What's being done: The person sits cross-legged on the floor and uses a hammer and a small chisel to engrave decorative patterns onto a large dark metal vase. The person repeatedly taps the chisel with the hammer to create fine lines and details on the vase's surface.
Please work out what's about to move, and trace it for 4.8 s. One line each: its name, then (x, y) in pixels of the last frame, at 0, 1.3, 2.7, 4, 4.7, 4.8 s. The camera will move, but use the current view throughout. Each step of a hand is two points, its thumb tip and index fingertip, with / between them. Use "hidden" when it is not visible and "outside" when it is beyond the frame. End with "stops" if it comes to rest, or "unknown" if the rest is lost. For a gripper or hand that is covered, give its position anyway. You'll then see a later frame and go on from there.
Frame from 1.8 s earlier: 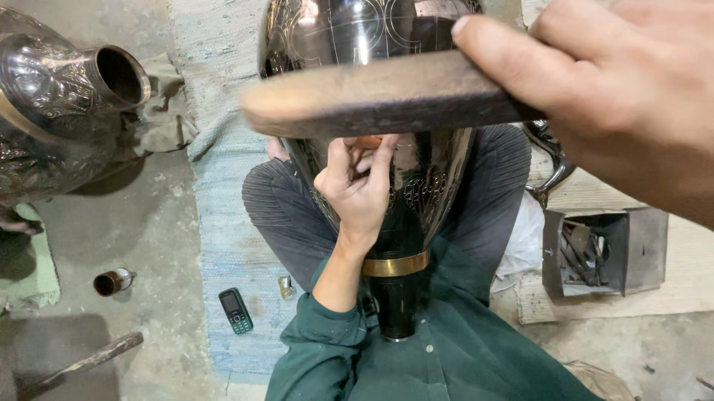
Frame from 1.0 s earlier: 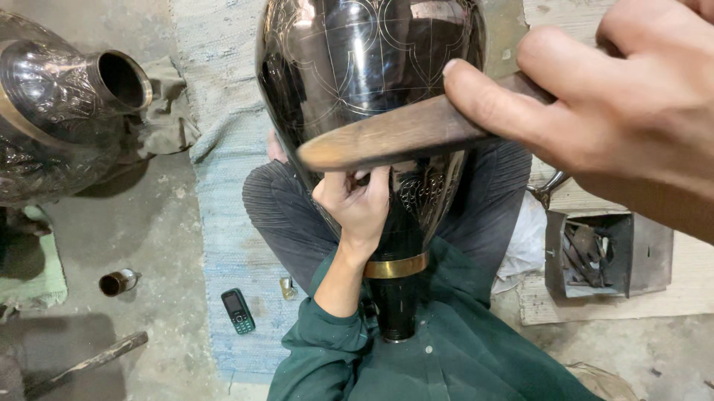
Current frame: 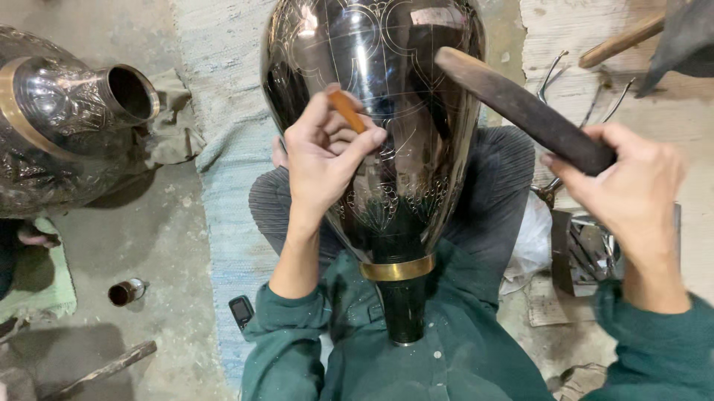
flat wooden mallet stick: (527, 111) (525, 178) (545, 113) (573, 182) (572, 201) (529, 197)
small orange-handled chisel: (348, 113) (450, 149) (403, 121) (455, 153) (454, 168) (452, 172)
left hand: (378, 128)/(364, 103) (432, 156)/(472, 134) (416, 145)/(416, 97) (438, 170)/(473, 139) (428, 182)/(469, 158) (424, 185)/(466, 164)
right hand: (548, 158)/(581, 139) (543, 203)/(559, 195) (580, 160)/(602, 137) (546, 210)/(574, 201) (523, 215)/(548, 207) (522, 217)/(545, 205)

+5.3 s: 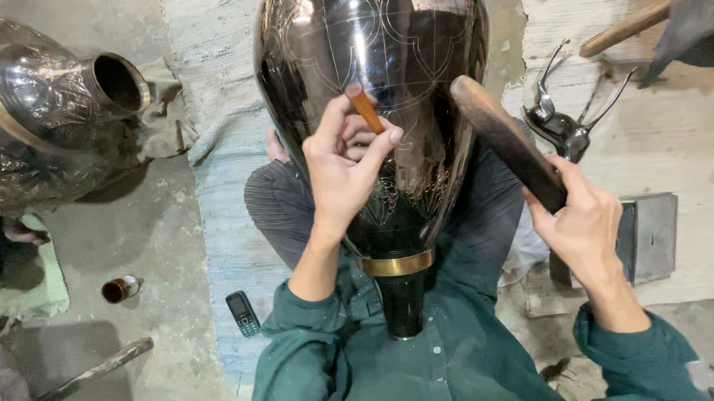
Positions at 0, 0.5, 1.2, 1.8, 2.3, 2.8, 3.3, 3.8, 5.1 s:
flat wooden mallet stick: (511, 145) (500, 93) (492, 88) (517, 103) (514, 89) (498, 79) (477, 104) (443, 123) (479, 167)
small orange-handled chisel: (366, 110) (363, 133) (385, 124) (392, 129) (380, 112) (385, 118) (379, 138) hidden hidden
left hand: (393, 132)/(370, 101) (387, 133)/(358, 119) (405, 128)/(382, 124) (409, 133)/(391, 123) (397, 127)/(383, 91) (400, 130)/(385, 95) (393, 139)/(377, 133) (377, 155)/(368, 158) (365, 151)/(352, 143)
right hand: (528, 191)/(548, 160) (593, 128)/(571, 71) (616, 105)/(591, 50) (628, 115)/(619, 72) (612, 122)/(591, 75) (615, 92)/(590, 44) (598, 103)/(566, 56) (600, 104)/(565, 72) (602, 147)/(576, 121)

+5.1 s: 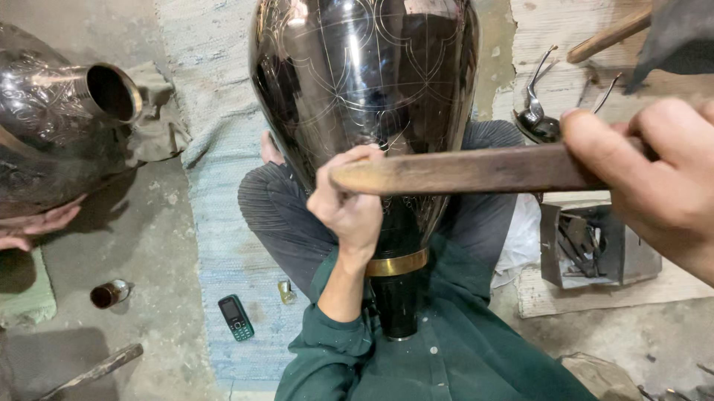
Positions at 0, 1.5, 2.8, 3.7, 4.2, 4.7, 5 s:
flat wooden mallet stick: (480, 172) (562, 125) (447, 100) (531, 95) (605, 109) (543, 129) (509, 107)
small orange-handled chisel: hidden (435, 131) (365, 148) (413, 117) (439, 126) (403, 118) (374, 142)
left hand: (366, 154)/(354, 145) (426, 153)/(447, 113) (384, 148)/(361, 136) (413, 140)/(411, 95) (429, 147)/(453, 98) (414, 136)/(407, 97) (395, 143)/(365, 122)
right hand: (600, 153)/(577, 128) (577, 164)/(598, 149) (590, 115)/(560, 73) (588, 143)/(591, 104) (572, 171)/(590, 159) (569, 178)/(580, 147) (584, 153)/(578, 108)

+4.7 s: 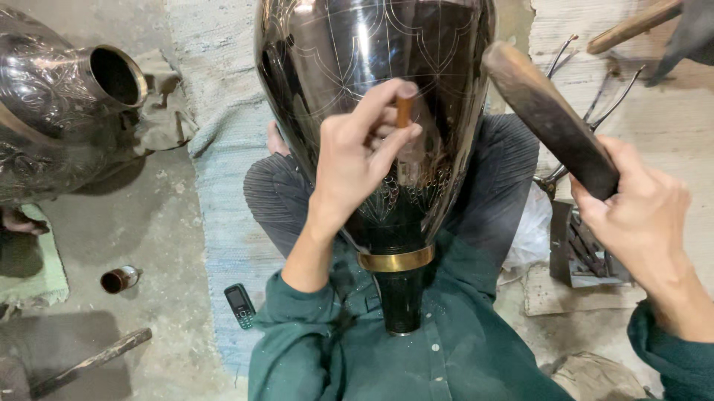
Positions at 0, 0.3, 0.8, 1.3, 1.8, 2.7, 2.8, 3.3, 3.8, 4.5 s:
flat wooden mallet stick: (552, 120) (517, 96) (506, 70) (556, 136) (520, 134) (474, 88) (473, 105) (545, 105) (551, 129) (666, 95)
small orange-handled chisel: (404, 109) (374, 134) (393, 121) (456, 119) (395, 105) (374, 133) (381, 129) (417, 110) (439, 116) (442, 123)
left hand: (416, 128)/(409, 87) (395, 135)/(364, 114) (408, 134)/(388, 117) (442, 144)/(476, 99) (408, 125)/(398, 81) (393, 134)/(368, 124) (391, 137)/(372, 124) (422, 136)/(415, 88) (431, 144)/(446, 97) (437, 149)/(456, 103)
right hand: (579, 172)/(592, 139) (596, 146)/(591, 98) (617, 106)/(594, 81) (588, 185)/(601, 162) (559, 178)/(566, 144) (624, 102)/(583, 45) (617, 103)/(577, 44) (631, 131)/(638, 105) (610, 184)/(610, 145) (593, 186)/(617, 184)

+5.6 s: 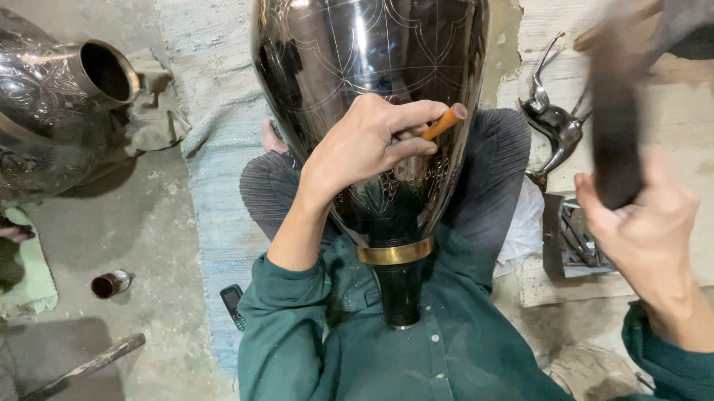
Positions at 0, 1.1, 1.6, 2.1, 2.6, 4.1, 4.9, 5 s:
flat wooden mallet stick: (617, 106) (590, 89) (490, 73) (478, 109) (475, 118) (505, 109) (525, 33) (582, 25)
small orange-handled chisel: (443, 124) (436, 114) (385, 125) (378, 138) (379, 141) (370, 65) (408, 59) (416, 58)
left hand: (433, 149)/(448, 111) (431, 142)/(442, 99) (402, 137)/(386, 118) (390, 144)/(374, 139) (393, 146)/(375, 137) (391, 90)/(373, 42) (409, 92)/(411, 27) (416, 95)/(422, 26)
right hand: (590, 182)/(625, 152) (579, 153)/(607, 111) (595, 113)/(569, 64) (588, 124)/(570, 69) (580, 142)/(554, 90) (493, 173)/(510, 148) (589, 81)/(597, 39) (576, 87)/(600, 37)

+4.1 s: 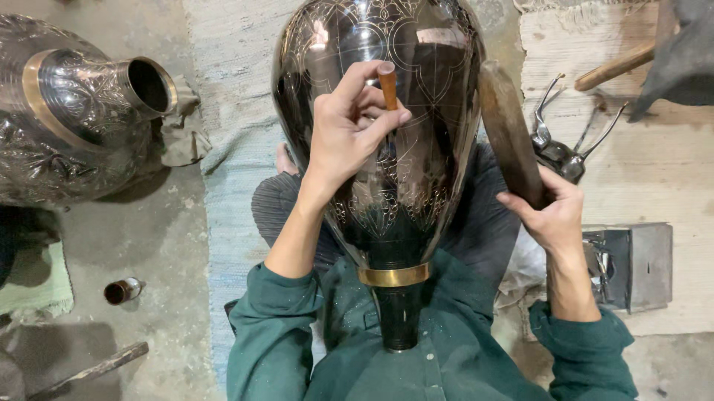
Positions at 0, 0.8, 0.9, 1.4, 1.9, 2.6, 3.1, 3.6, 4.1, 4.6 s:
flat wooden mallet stick: (512, 136) (528, 68) (579, 62) (539, 155) (503, 165) (550, 102) (507, 41) (597, 45) (541, 58) (514, 84)
small orange-handled chisel: (388, 89) (423, 85) (430, 84) (454, 117) (453, 105) (438, 89) (390, 88) (403, 76) (401, 87) (409, 93)
left hand: (406, 112)/(391, 69) (422, 114)/(427, 58) (428, 117)/(437, 57) (437, 134)/(473, 99) (437, 129)/(472, 86) (430, 117)/(446, 66) (407, 111)/(391, 68) (416, 103)/(406, 48) (413, 113)/(407, 60) (420, 113)/(416, 60)
right hand: (499, 195)/(517, 173) (587, 112)/(593, 75) (575, 117)/(595, 74) (549, 194)/(567, 169) (516, 200)/(534, 166) (565, 148)/(587, 103) (590, 97)/(546, 35) (572, 76)/(583, 15) (575, 104)/(569, 53) (577, 103)/(578, 59)

